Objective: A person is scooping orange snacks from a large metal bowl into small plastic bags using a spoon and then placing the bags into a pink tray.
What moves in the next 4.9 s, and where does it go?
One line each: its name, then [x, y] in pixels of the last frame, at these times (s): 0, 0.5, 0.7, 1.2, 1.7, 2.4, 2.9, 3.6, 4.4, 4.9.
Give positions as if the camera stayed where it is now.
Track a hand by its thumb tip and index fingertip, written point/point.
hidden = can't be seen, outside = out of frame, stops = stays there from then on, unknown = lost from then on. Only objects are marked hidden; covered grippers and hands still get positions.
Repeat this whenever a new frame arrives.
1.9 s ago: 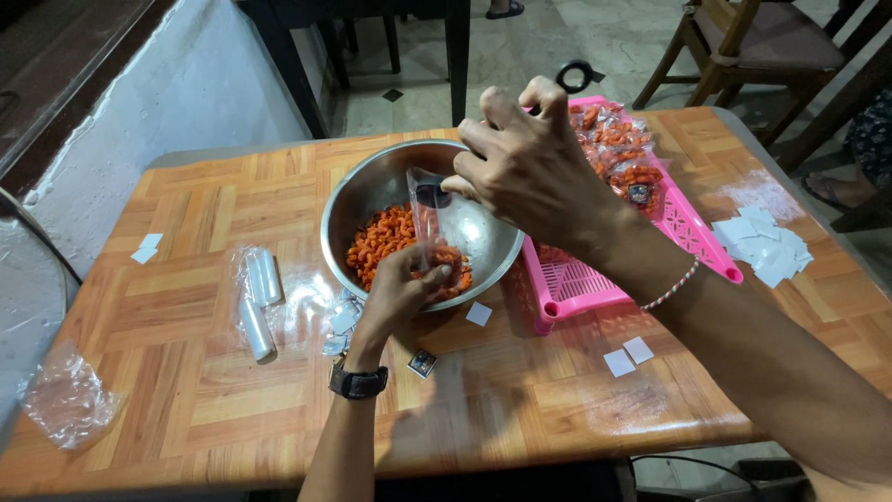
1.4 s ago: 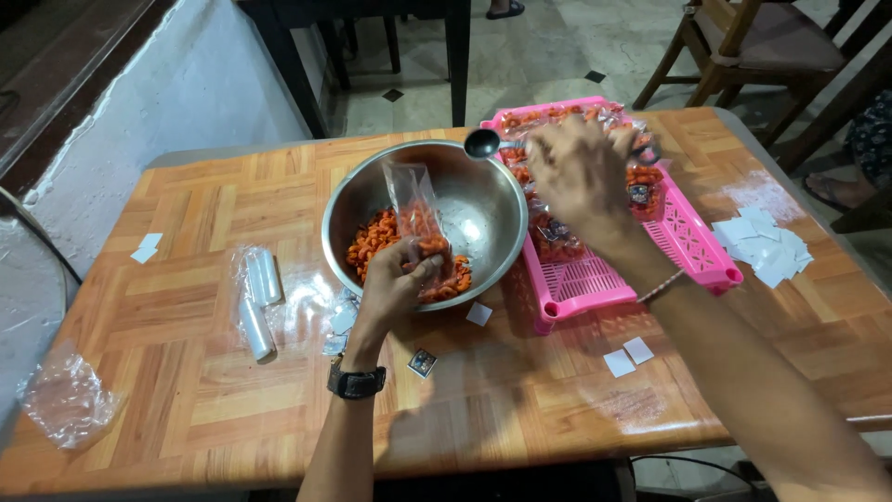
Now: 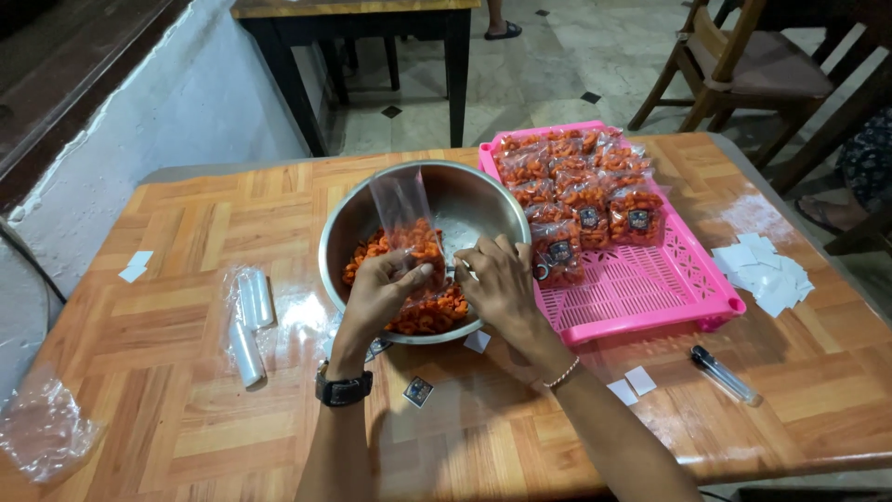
small clear plastic bag of orange snacks: [408, 227] [403, 230] [402, 234] [405, 234] [403, 240] [416, 246] [422, 240] [427, 246] [438, 264] [441, 256]
left hand: [434, 266]/[429, 281] [432, 263]/[424, 279] [443, 264]/[432, 282] [439, 275]/[442, 265] [444, 283]/[451, 254] [453, 286]/[454, 258] [444, 285]/[445, 252] [441, 286]/[444, 260] [451, 298]/[454, 276] [449, 293]/[451, 267]
right hand: [456, 261]/[457, 252] [451, 255]/[447, 247] [442, 262]/[438, 249] [437, 281]/[446, 274] [443, 276]/[440, 263] [442, 276]/[449, 258] [465, 258]/[475, 232] [433, 226]/[438, 211] [434, 238]/[445, 237] [445, 260]/[452, 247]

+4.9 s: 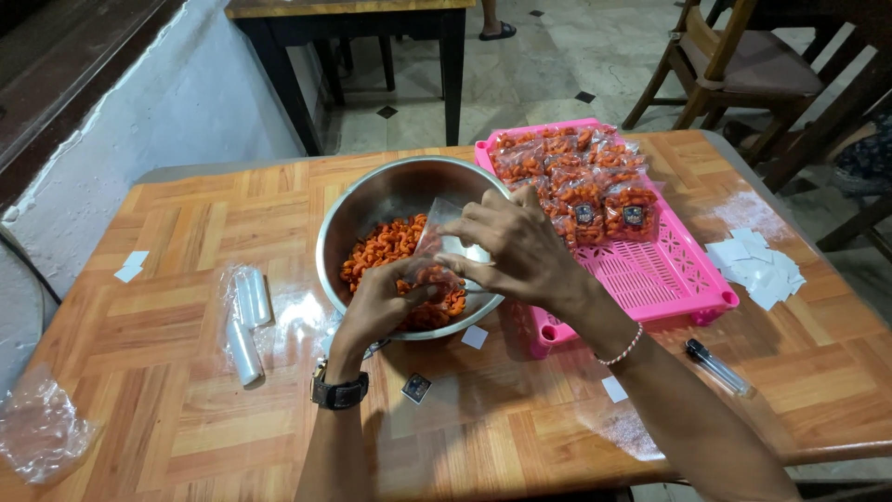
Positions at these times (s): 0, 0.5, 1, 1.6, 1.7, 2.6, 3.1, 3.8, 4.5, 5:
small clear plastic bag of orange snacks: [436, 251] [439, 257] [437, 256] [432, 257] [430, 256] [436, 265] [444, 268] [434, 253] stops
left hand: [444, 287]/[447, 263] [453, 300]/[451, 282] [451, 294]/[433, 290] [440, 289]/[440, 276] [440, 291]/[440, 277] [445, 295]/[445, 274] [457, 285]/[451, 256] [452, 223]/[447, 213] [419, 203]/[423, 202] [429, 217]/[429, 222]
right hand: [440, 254]/[447, 241] [453, 249]/[465, 262] [443, 251]/[467, 267] [434, 257]/[427, 221] [436, 257]/[429, 228] [442, 236]/[460, 259] [438, 241]/[466, 258] [450, 274]/[445, 274] [454, 264]/[458, 263] [462, 280]/[451, 263]

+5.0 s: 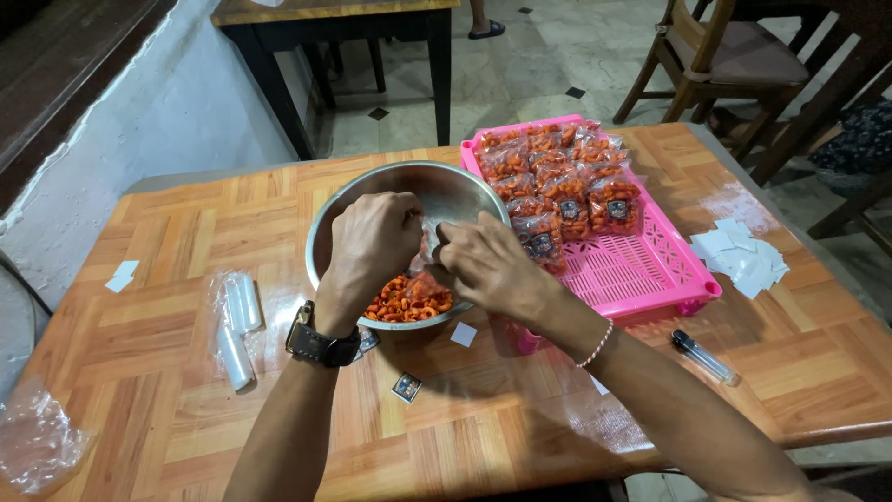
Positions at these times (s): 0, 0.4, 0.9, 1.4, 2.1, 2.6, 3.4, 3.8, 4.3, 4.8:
small clear plastic bag of orange snacks: [425, 259] [424, 261] [438, 254] [431, 220] [434, 314] [436, 318] [433, 325] [385, 302] [361, 194] [366, 190]
left hand: [417, 219]/[418, 223] [421, 221]/[430, 213] [424, 252]/[394, 212] [439, 287]/[417, 236] [467, 354]/[466, 330] [460, 361]/[454, 336] [451, 369]/[447, 345] [425, 352]/[419, 323] [412, 250]/[396, 220] [413, 242]/[398, 214]
right hand: [453, 280]/[441, 263] [447, 262]/[443, 257] [419, 214]/[453, 233] [411, 173]/[446, 203] [428, 314]/[435, 307] [439, 354]/[443, 341] [476, 241]/[457, 230] [452, 250]/[460, 237] [458, 267]/[468, 259] [455, 269]/[454, 265]

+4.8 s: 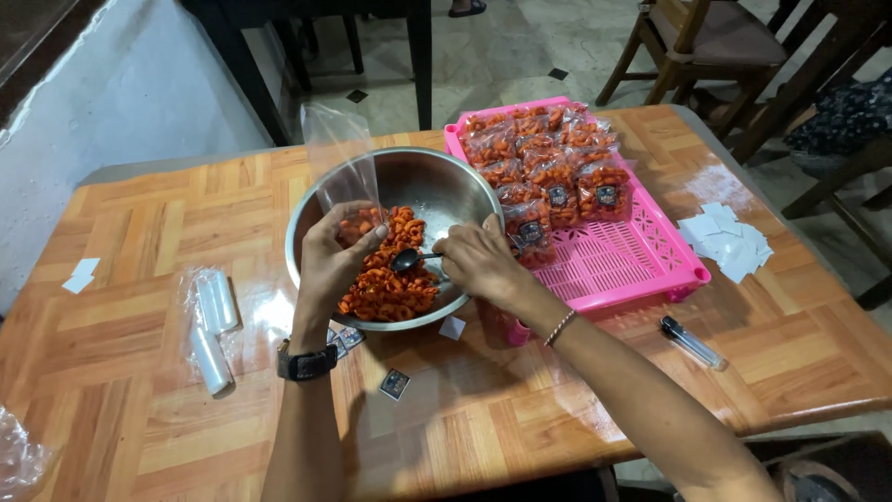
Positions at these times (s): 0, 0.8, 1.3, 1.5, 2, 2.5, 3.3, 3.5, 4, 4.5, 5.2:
small clear plastic bag of orange snacks: [346, 179] [348, 176] [349, 173] [350, 172] [347, 173] [345, 172] [341, 174] [337, 175] [354, 180] [366, 185] [391, 195]
black spoon with ring handle: [446, 254] [461, 234] [469, 211] [465, 209] [440, 221] [434, 234] [430, 244] [440, 238] [474, 187] [486, 167] [473, 106]
left hand: [397, 233]/[380, 204] [392, 228]/[378, 203] [393, 227]/[379, 203] [392, 226]/[379, 202] [391, 228]/[377, 204] [393, 226]/[378, 202] [386, 227]/[373, 199] [382, 226]/[369, 200] [393, 234]/[383, 206] [400, 239]/[389, 213] [401, 250]/[395, 215]
right hand: [442, 260]/[440, 255] [457, 249]/[456, 236] [471, 224]/[481, 221] [462, 225]/[472, 221] [437, 227]/[436, 232] [430, 241]/[431, 250] [434, 246]/[428, 250] [453, 241]/[443, 245] [504, 186]/[487, 188] [515, 168]/[499, 167] [508, 98]/[490, 100]

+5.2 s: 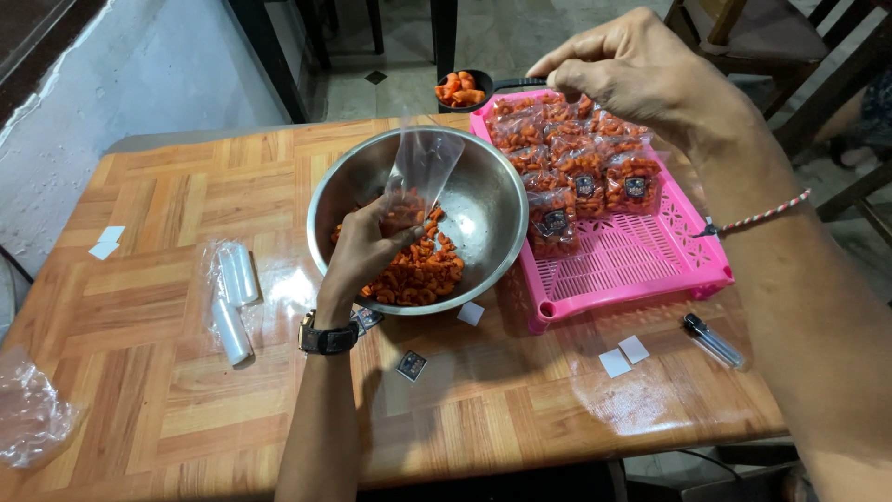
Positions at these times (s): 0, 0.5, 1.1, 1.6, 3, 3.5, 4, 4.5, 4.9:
small clear plastic bag of orange snacks: [417, 177] [424, 181] [404, 177] [388, 163] [388, 163] [386, 163] stops
black spoon with ring handle: [532, 81] [514, 106] [475, 111] [537, 121] [475, 215] [456, 239] [457, 236] [457, 224] [468, 217]
left hand: [425, 233]/[420, 197] [428, 236]/[424, 198] [427, 232]/[425, 212] [434, 222]/[421, 205] [422, 221]/[413, 203] stops
right hand: [550, 79]/[530, 81] [506, 116]/[489, 115] [470, 122]/[448, 115] [541, 128]/[521, 117] [466, 221]/[473, 212] [442, 234]/[457, 250] [446, 228]/[452, 242] [449, 221]/[447, 231] [468, 212]/[462, 221]

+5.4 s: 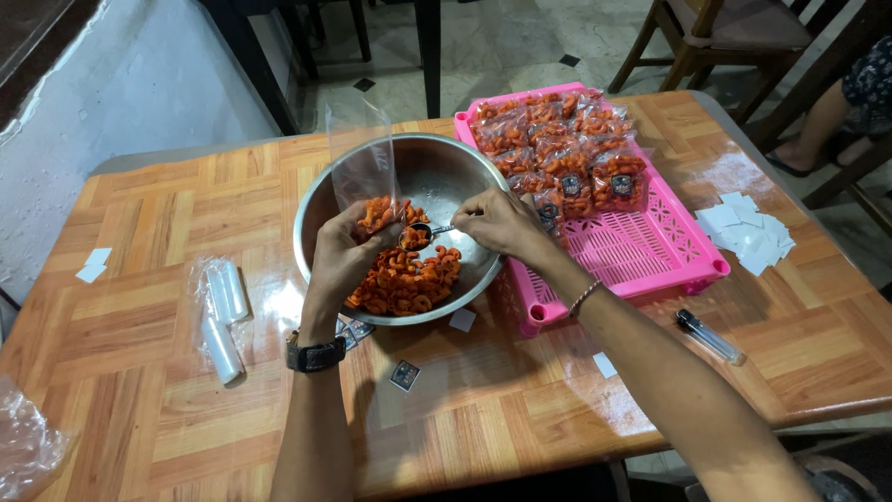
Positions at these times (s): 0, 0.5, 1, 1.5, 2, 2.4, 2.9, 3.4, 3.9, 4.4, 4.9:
small clear plastic bag of orange snacks: [365, 170] [367, 172] [368, 172] [369, 171] [383, 176] [396, 183] [401, 183] [379, 182] [377, 180] [372, 178] [374, 171]
black spoon with ring handle: [454, 227] [456, 230] [457, 232] [463, 208] [508, 139] [519, 92] [470, 109] [457, 101] [491, 182] [465, 225] [465, 245]
right hand: [456, 221]/[451, 231] [457, 225]/[451, 235] [458, 226]/[451, 234] [462, 209]/[454, 210] [520, 136]/[506, 138] [529, 82]/[512, 95] [462, 110]/[450, 114] [466, 106]/[443, 90] [498, 188]/[489, 178] [464, 232]/[461, 228] [458, 252]/[464, 246]

